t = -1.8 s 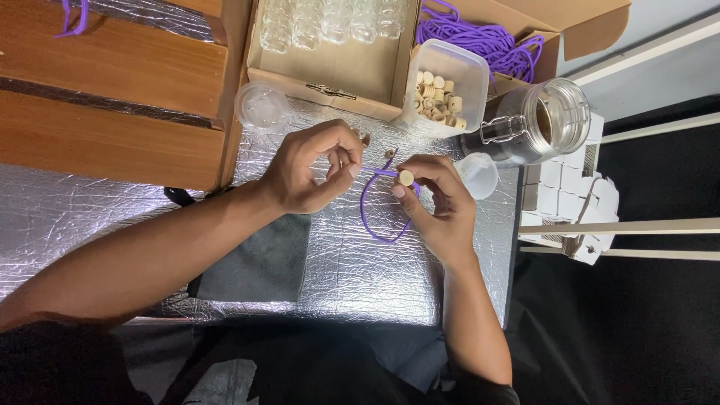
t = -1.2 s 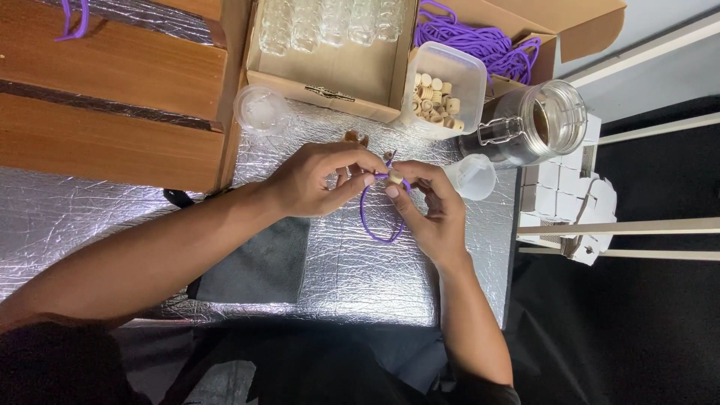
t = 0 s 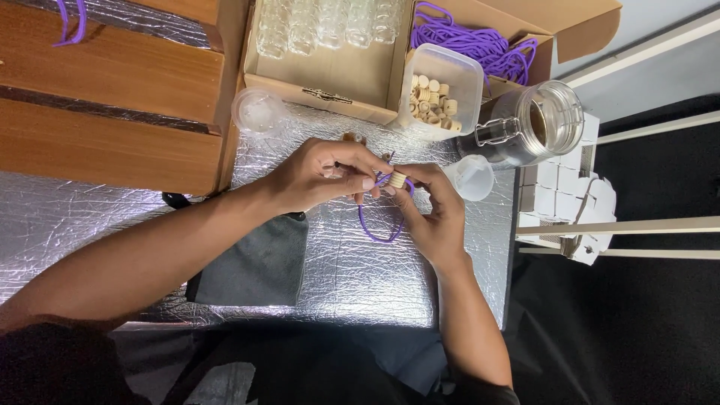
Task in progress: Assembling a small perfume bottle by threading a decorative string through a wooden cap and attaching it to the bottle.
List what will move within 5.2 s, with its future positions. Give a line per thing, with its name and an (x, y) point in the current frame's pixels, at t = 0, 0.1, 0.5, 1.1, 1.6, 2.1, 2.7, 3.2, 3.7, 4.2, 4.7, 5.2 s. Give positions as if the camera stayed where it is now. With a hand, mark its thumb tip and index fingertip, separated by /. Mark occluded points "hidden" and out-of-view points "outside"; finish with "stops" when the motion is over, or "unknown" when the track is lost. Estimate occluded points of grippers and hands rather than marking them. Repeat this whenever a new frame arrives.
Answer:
small wooden cap: (397, 180) (398, 180) (399, 180) (405, 178) (408, 177) (413, 175) (420, 170) (419, 169) (417, 168) (413, 170) (397, 185) (371, 171)
purple string: (382, 225) (383, 225) (384, 221) (390, 216) (392, 213) (393, 209) (393, 201) (392, 199) (392, 199) (390, 199) (391, 198) (383, 185)
left hand: (368, 186)/(389, 173) (369, 187)/(392, 172) (368, 188)/(393, 169) (366, 199)/(397, 169) (365, 203)/(399, 167) (364, 210)/(405, 166) (362, 225)/(411, 164) (359, 243)/(408, 165) (354, 256)/(407, 165) (350, 258)/(404, 162) (369, 189)/(386, 175) (371, 181)/(365, 156)
right hand: (392, 185)/(398, 166) (393, 185)/(398, 168) (397, 183)/(401, 166) (405, 183)/(407, 166) (406, 182)/(409, 164) (411, 179)/(415, 161) (415, 175)/(422, 155) (414, 173)/(422, 155) (414, 173)/(420, 156) (410, 175)/(416, 158) (394, 188)/(397, 171) (382, 194)/(390, 170)

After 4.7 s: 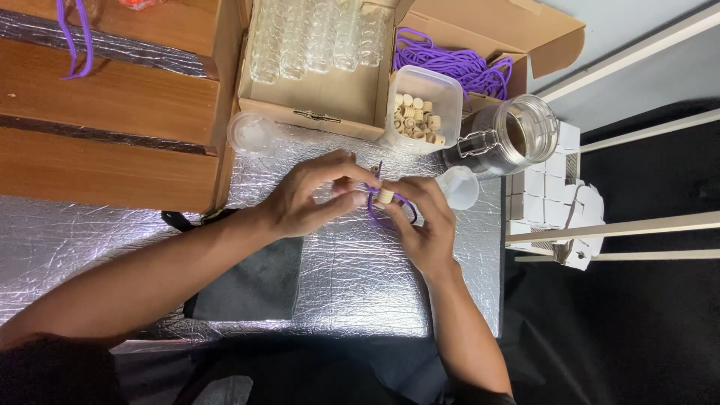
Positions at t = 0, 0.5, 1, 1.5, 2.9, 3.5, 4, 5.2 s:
small wooden cap: (385, 196) (359, 183) (334, 138) (360, 179) (385, 190) (387, 191) (390, 191) (395, 188)
purple string: (379, 208) (371, 196) (352, 184) (357, 207) (354, 217) (355, 216) (355, 216) (359, 220)
left hand: (357, 200)/(374, 187) (359, 192)/(353, 169) (331, 143)/(319, 129) (362, 187)/(356, 164) (364, 197)/(377, 185) (363, 203)/(379, 181) (362, 204)/(380, 182) (362, 208)/(385, 178)
right hand: (382, 199)/(384, 182) (371, 205)/(377, 182) (359, 241)/(356, 237) (366, 208)/(384, 178) (383, 195)/(388, 177) (387, 194)/(390, 178) (390, 195)/(393, 179) (394, 191)/(399, 177)

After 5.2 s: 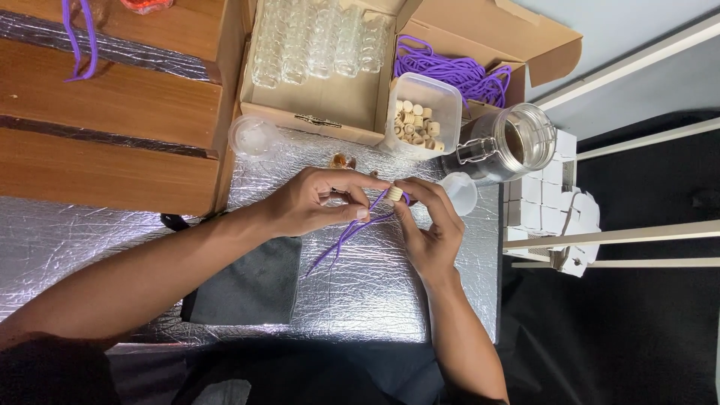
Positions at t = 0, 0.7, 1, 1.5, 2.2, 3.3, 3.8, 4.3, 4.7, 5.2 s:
small wooden cap: (395, 194) (397, 193) (399, 192) (401, 192) (365, 214) (372, 219) (369, 204) (358, 177) (349, 153) (346, 149)
purple string: (359, 225) (362, 227) (363, 227) (365, 226) (359, 236) (352, 258) (364, 247) (362, 221) stops
left hand: (362, 214)/(385, 184) (361, 218)/(387, 184) (361, 221)/(389, 183) (362, 224)/(390, 184) (364, 207)/(378, 193) (365, 222)/(372, 212) (369, 204)/(374, 196) (361, 175)/(366, 171) (348, 149)/(353, 145) (345, 142)/(348, 141)
right hand: (393, 197)/(398, 183) (397, 197)/(402, 183) (398, 197)/(403, 183) (400, 196)/(404, 182) (364, 216)/(368, 203) (392, 194)/(337, 213) (379, 202)/(358, 224) (366, 209)/(358, 235) (364, 221)/(355, 242) (365, 259)/(357, 280)

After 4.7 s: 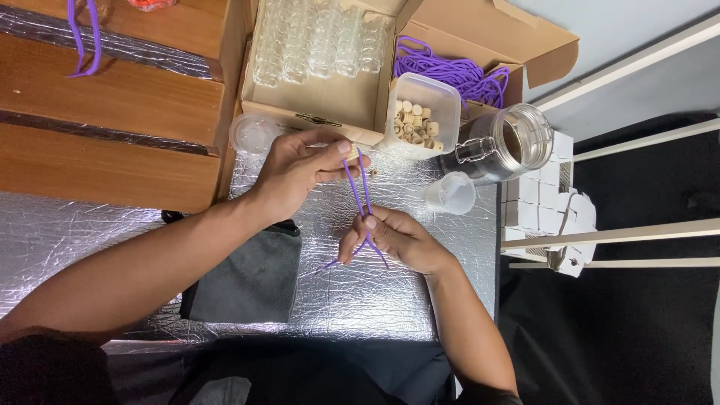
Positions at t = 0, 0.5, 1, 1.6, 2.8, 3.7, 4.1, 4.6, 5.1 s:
small wooden cap: (350, 151) (347, 147) (347, 147) (346, 147) (358, 171) (375, 192) (377, 190) stops
purple string: (362, 209) (361, 213) (356, 213) (353, 214) (348, 226) (352, 236) (352, 234) (353, 233) (356, 230)
left hand: (348, 146)/(354, 143) (346, 140)/(349, 139) (347, 141)/(350, 137) (345, 138)/(350, 137) (356, 166)/(364, 163) (364, 185)/(369, 179) (366, 190)/(372, 182) (363, 192)/(372, 181) (362, 196)/(376, 180)
right hand: (364, 219)/(355, 240) (365, 256)/(357, 277) (359, 257)/(351, 278) (356, 260)/(347, 287) (371, 212)/(347, 211) (371, 198)/(374, 181) (375, 195)/(376, 180) (377, 196)/(378, 180) (382, 194)/(382, 178)

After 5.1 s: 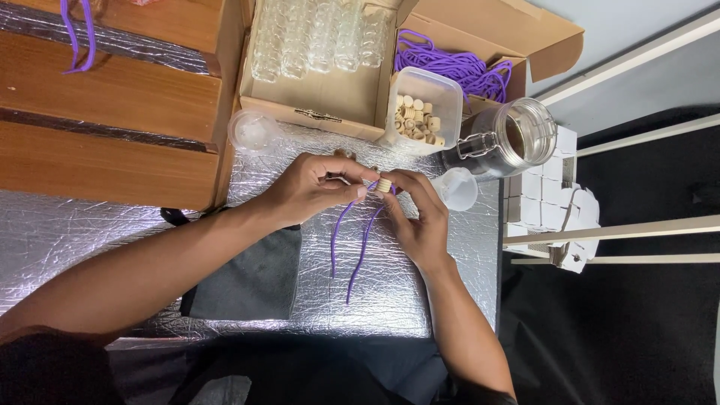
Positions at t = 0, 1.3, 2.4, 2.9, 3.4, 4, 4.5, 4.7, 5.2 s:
small wooden cap: (384, 186) (380, 187) (370, 198) (360, 167) (352, 149) (352, 150) (356, 161) (355, 157) (367, 191)
purple string: (358, 227) (360, 226) (361, 247) (361, 220) (354, 216) (353, 216) (364, 202) (359, 207) (346, 223)
left hand: (363, 194)/(377, 176) (358, 189)/(368, 169) (366, 203)/(375, 189) (357, 169)/(365, 153) (352, 152)/(362, 135) (351, 152)/(361, 137) (355, 161)/(368, 151) (349, 156)/(365, 147) (365, 194)/(364, 178)
right hand: (384, 191)/(384, 175) (378, 193)/(379, 176) (384, 193)/(355, 219) (357, 216)/(347, 242) (356, 263)/(349, 285) (353, 276)/(342, 295) (395, 200)/(354, 204) (374, 257)/(343, 254) (381, 213)/(391, 179)

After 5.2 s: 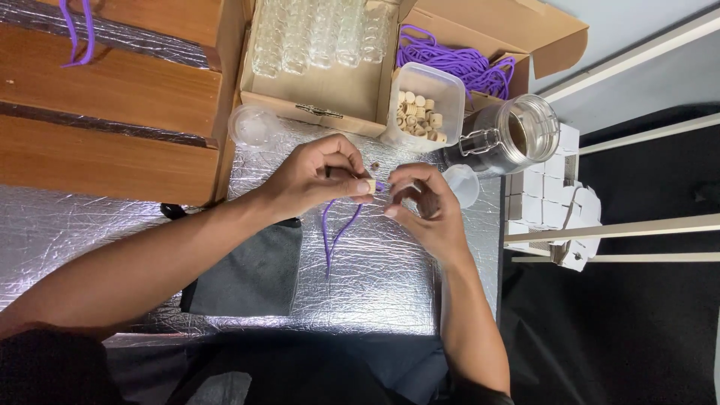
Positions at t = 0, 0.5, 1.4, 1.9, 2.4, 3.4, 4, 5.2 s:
purple string: (347, 219) (346, 220) (346, 220) (346, 221) (344, 221) (345, 222) (343, 227) (362, 235)
right hand: (382, 209)/(392, 175) (376, 193)/(381, 175) (378, 193)/(382, 176) (378, 192)/(382, 176) (379, 191)/(383, 176) (381, 191)/(385, 178) (368, 198)/(369, 182) (375, 199)/(368, 223)

